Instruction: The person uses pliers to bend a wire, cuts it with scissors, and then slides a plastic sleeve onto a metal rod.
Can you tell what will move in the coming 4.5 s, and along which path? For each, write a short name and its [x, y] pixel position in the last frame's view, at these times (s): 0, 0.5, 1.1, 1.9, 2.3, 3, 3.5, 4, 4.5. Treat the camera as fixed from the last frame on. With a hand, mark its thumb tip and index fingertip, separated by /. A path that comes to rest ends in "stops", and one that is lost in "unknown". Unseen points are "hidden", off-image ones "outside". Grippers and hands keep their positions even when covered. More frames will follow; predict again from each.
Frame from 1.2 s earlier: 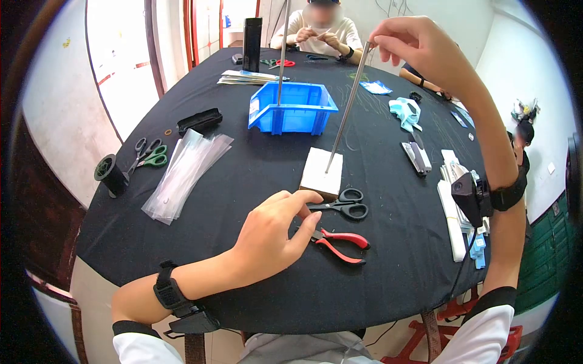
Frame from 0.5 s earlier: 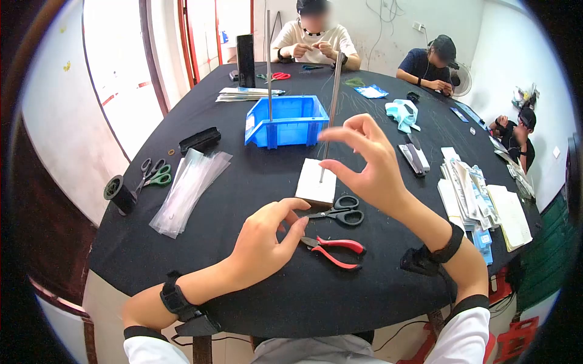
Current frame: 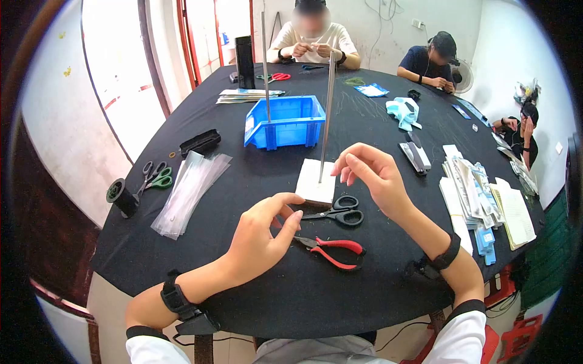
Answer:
clear plastic sleeve: hidden hidden hidden hidden [282, 145] [310, 153] [286, 45] [289, 27] [294, 28]
left hand: [294, 216]/[299, 203] [294, 173]/[296, 169] [332, 114]/[309, 115] [310, 92]/[310, 97] [285, 105]/[284, 115] [325, 202]/[322, 194] [304, 61]/[303, 66] [326, 36]/[321, 46] [320, 37]/[316, 48]
right hand: [348, 160]/[340, 167] [343, 142]/[340, 145] [334, 132]/[336, 138] [327, 138]/[322, 149] [330, 147]/[323, 149] [332, 156]/[327, 160] [329, 154]/[322, 163] stops

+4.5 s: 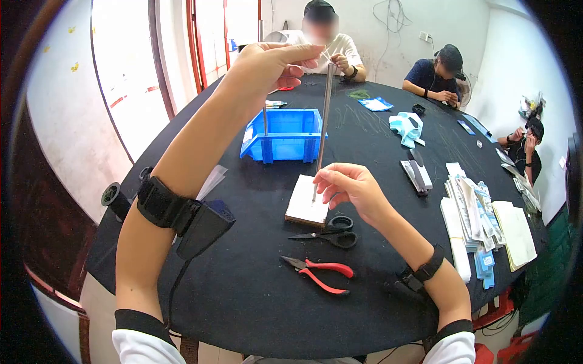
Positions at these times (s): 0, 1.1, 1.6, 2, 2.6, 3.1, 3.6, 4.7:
clear plastic sleeve: [290, 38] [335, 108] [325, 105] [323, 105] [326, 104] [328, 95] [319, 100] [329, 114]
left hand: [316, 47]/[313, 59] [342, 150]/[341, 142] [334, 138]/[331, 135] [335, 144]/[334, 145] [331, 128]/[330, 132] [337, 111]/[336, 115] [335, 131]/[334, 136] [331, 167]/[331, 169]
right hand: [325, 172]/[316, 182] [331, 161]/[325, 185] [331, 156]/[324, 182] [331, 156]/[322, 183] [328, 162]/[320, 185] [332, 161]/[323, 188] [369, 145]/[339, 170] [364, 64]/[353, 78]

